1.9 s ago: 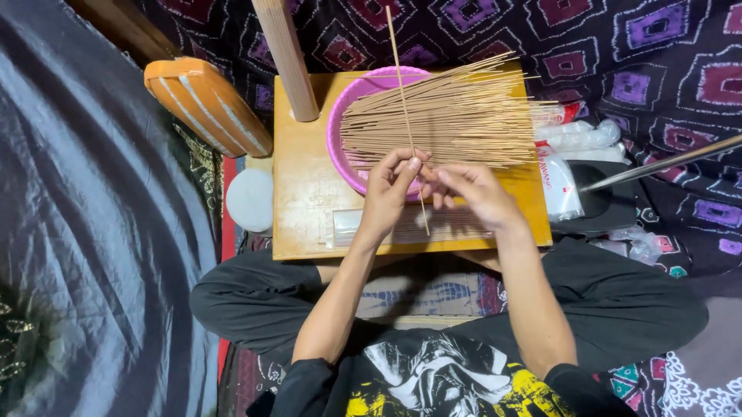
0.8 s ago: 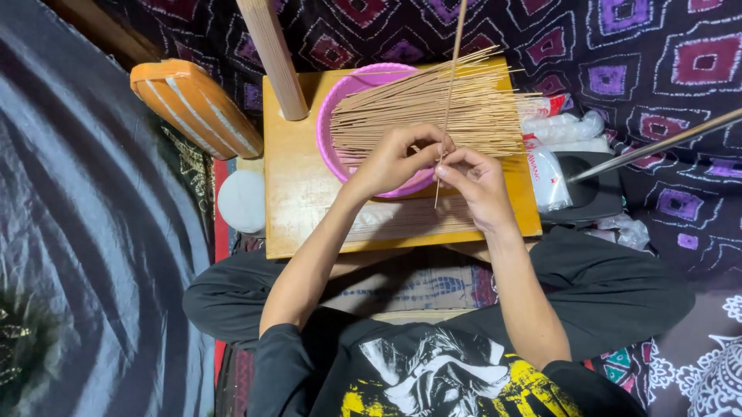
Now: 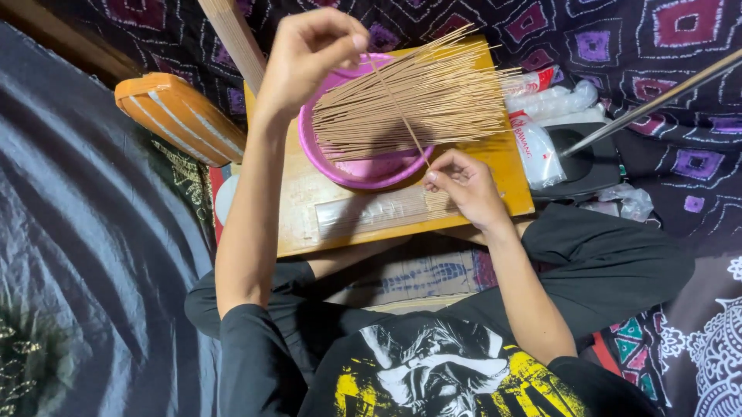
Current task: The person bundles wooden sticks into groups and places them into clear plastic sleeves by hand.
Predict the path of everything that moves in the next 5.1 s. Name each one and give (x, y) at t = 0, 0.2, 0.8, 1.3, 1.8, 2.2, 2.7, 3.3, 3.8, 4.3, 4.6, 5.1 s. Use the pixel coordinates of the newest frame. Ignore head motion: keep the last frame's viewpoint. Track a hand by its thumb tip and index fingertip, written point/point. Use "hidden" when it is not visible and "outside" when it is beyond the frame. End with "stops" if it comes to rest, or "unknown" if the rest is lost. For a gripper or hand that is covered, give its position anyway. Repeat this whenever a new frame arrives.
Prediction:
thin wooden stick: (402, 118) (399, 118) (387, 130) (340, 139) (385, 137) (340, 146) (391, 141) (385, 141) (416, 86) (445, 91) (445, 126) (471, 99)
left hand: (366, 44)/(362, 40) (347, 63)/(344, 68) (340, 120)/(340, 117) (404, 146)/(401, 144) (269, 132)/(277, 131) (407, 148)/(403, 141) (274, 133)/(288, 138) (386, 139)/(382, 136) (404, 171)/(394, 154) (402, 179)/(402, 166) (386, 187)/(388, 180) (395, 162)/(392, 156)
right hand: (425, 175)/(425, 170) (440, 156)/(440, 146) (455, 139)/(449, 136) (413, 152)/(408, 146) (471, 127)/(465, 126) (415, 153)/(410, 147) (470, 135)/(467, 128) (448, 179)/(445, 171) (408, 163)/(410, 155) (411, 153)/(409, 144) (487, 88)/(484, 81) (413, 152)/(409, 140)

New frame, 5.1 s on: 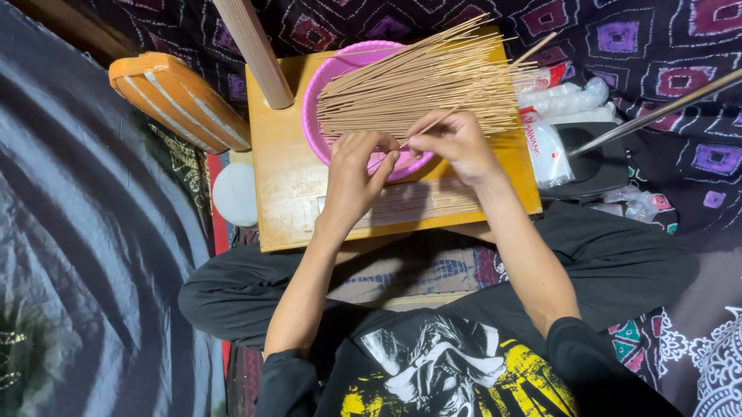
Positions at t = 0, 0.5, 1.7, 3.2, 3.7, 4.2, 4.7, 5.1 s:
thin wooden stick: (477, 91) (438, 121) (460, 92) (368, 96) (397, 129) (343, 161) (405, 141) (353, 166)
left hand: (397, 155)/(394, 149) (364, 152)/(361, 146) (392, 160)/(394, 157) (406, 133)/(402, 130) (321, 112)/(321, 106) (412, 166)/(408, 159) (304, 156)/(313, 157) (425, 176)/(423, 167)
right hand: (414, 145)/(411, 133) (508, 98)/(510, 86) (414, 133)/(412, 128) (422, 165)/(416, 168) (472, 150)/(465, 146) (420, 167)/(413, 163) (489, 154)/(483, 152) (431, 174)/(422, 169)

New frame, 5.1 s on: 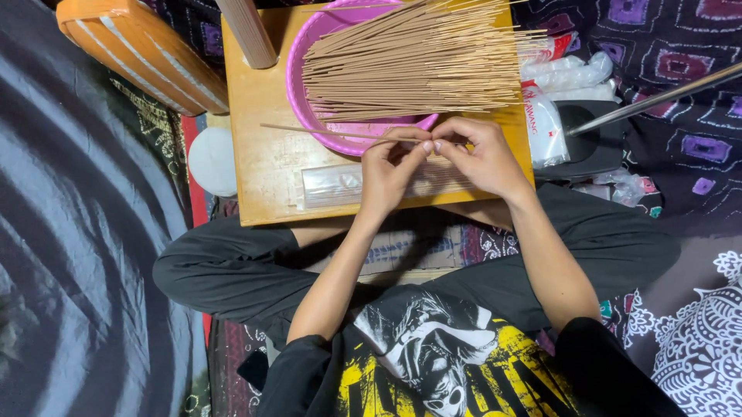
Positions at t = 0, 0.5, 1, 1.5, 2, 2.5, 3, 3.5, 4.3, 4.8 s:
thin wooden stick: (354, 134) (403, 139) (354, 146) (408, 143) (543, 148) (538, 164) (490, 156) (460, 156) (456, 159) (429, 157)
left hand: (433, 149)/(431, 138) (345, 138)/(344, 134) (402, 151)/(397, 142) (344, 142)/(339, 137) (463, 171)/(455, 165) (462, 167)/(457, 163) (416, 179)/(415, 162) (389, 184)/(389, 164) (390, 186)/(393, 160) (390, 184)/(396, 164)
right hand: (438, 146)/(429, 140) (489, 147)/(479, 147) (437, 155)/(429, 163) (489, 148)/(480, 148) (617, 161)/(611, 153) (618, 172)/(611, 164) (578, 164)/(572, 158) (548, 160)/(541, 154) (538, 162)/(533, 157) (512, 158)/(507, 152)

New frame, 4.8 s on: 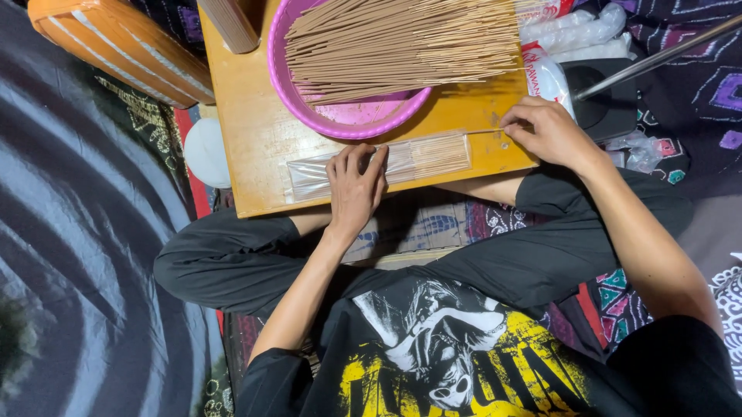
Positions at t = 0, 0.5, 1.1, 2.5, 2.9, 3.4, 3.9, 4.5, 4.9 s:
thin wooden stick: (423, 137) (461, 132) (416, 139) hidden hidden hidden hidden hidden hidden
right hand: (510, 132)/(505, 126) (557, 132)/(550, 123) (501, 131)/(496, 127) (468, 145)/(458, 136) (466, 154)/(459, 143) (472, 154)/(461, 142) (476, 144)/(468, 134) (467, 132)/(461, 121) (471, 126)/(463, 116)

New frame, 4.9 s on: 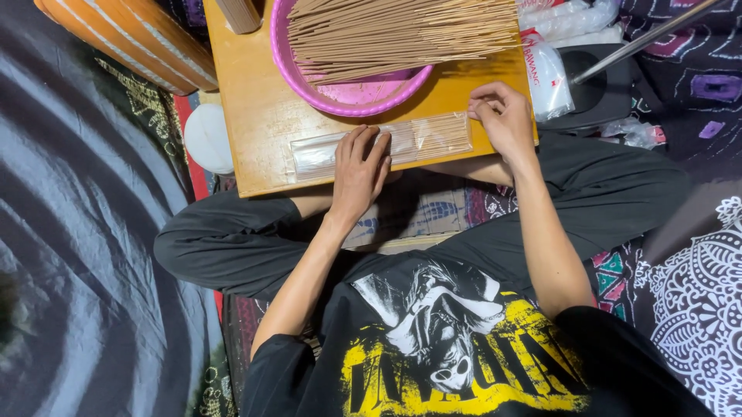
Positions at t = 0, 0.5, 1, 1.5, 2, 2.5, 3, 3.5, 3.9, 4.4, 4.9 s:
thin wooden stick: hidden hidden hidden hidden hidden hidden (363, 81) (348, 72) (389, 73) (372, 28) (393, 57)
left hand: (389, 156)/(388, 134) (390, 155)/(390, 132) (391, 154)/(391, 131) (391, 155)/(390, 130) (399, 181)/(389, 138) (405, 159)/(398, 132) (400, 117)/(392, 89) (400, 72)/(397, 67) (290, 46)/(291, 45) (420, 83)/(417, 74) outside
right hand: (479, 106)/(471, 95) (466, 113)/(472, 92) (403, 147)/(415, 161) (398, 154)/(411, 165) (396, 175)/(398, 133) (438, 64)/(437, 58) (440, 61)/(436, 57) (432, 86)/(425, 82) (467, 90)/(467, 84) (424, 95)/(419, 82) (449, 123)/(442, 116)

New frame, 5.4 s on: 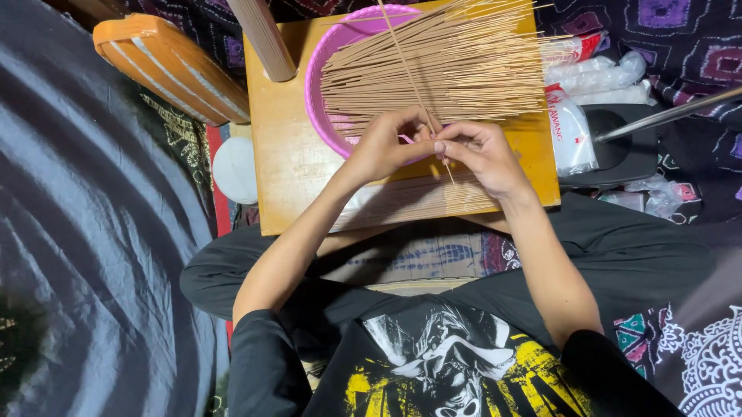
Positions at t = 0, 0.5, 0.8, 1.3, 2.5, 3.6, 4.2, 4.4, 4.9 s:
thin wooden stick: (415, 89) (405, 114) (428, 87) (437, 83) (444, 48) (475, 82) (453, 99) (477, 94) (468, 97)
left hand: (441, 152)/(436, 137) (369, 38)/(361, 36) (374, 68)/(359, 57) (419, 161)/(422, 151) (399, 150)/(402, 134) (384, 120)/(384, 116) (354, 118)/(355, 116) (372, 121)/(374, 120) (365, 126)/(366, 127)
right hand: (436, 147)/(432, 140) (437, 181)/(432, 177) (436, 158)/(433, 150) (422, 119)/(426, 113) (415, 112)/(411, 99) (452, 93)/(456, 79) (533, 79)/(536, 68) (493, 89)/(496, 77) (485, 92)/(486, 82)

